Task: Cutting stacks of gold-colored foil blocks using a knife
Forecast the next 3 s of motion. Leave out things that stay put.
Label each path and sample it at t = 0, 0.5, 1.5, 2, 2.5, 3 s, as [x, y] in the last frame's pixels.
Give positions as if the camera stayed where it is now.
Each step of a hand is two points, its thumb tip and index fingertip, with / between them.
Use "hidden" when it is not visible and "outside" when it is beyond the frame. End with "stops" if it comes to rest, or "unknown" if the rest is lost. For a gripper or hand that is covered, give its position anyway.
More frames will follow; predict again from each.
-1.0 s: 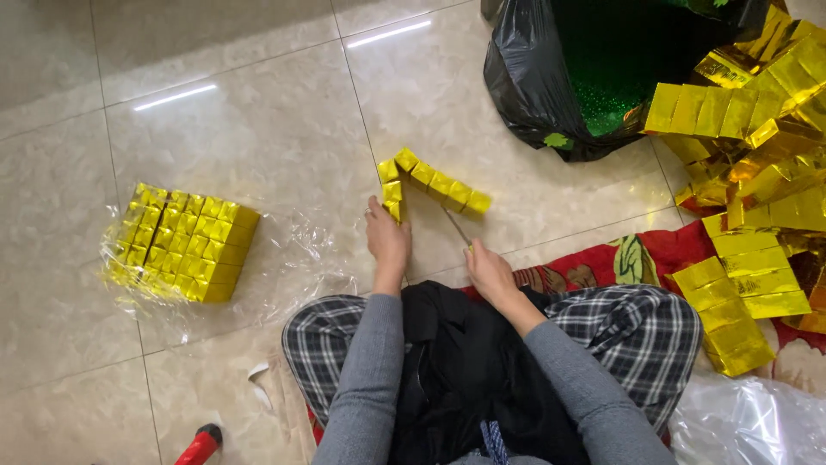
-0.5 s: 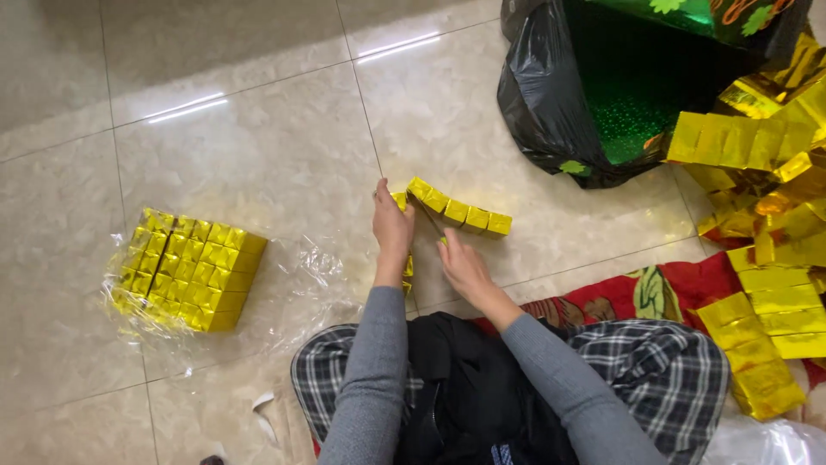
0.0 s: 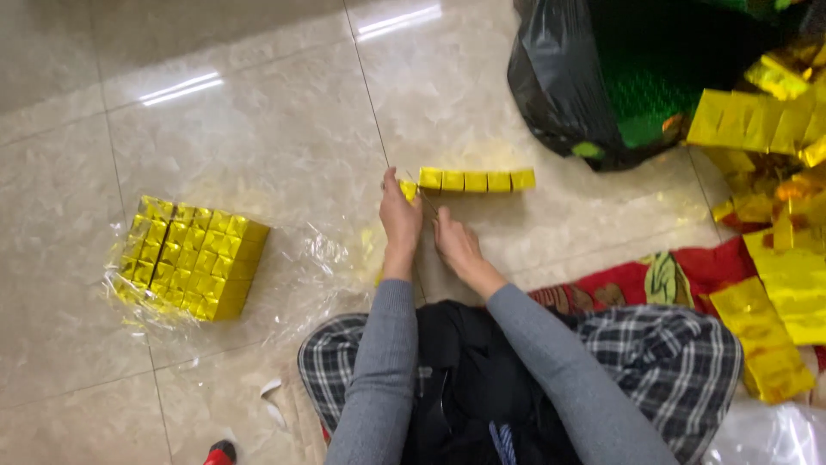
knife with yellow-green handle: [432, 213] [432, 210] [427, 210] [425, 207] [426, 218] [504, 242]
strip of gold foil blocks: [476, 181] [478, 182] [474, 179] [474, 179] [472, 164] [477, 168]
strip of gold foil blocks: [392, 232] [390, 248] [390, 256] [388, 258] [379, 261] [431, 276]
left hand: [414, 201]/[391, 173] [415, 205]/[402, 170] [412, 201]/[409, 173] [410, 201]/[410, 177] [407, 199]/[400, 175] [471, 262]/[477, 225]
right hand: [434, 223]/[440, 227] [434, 226]/[442, 225] [435, 233]/[439, 217] [433, 236]/[436, 222] [438, 238]/[440, 240] [485, 254]/[491, 251]

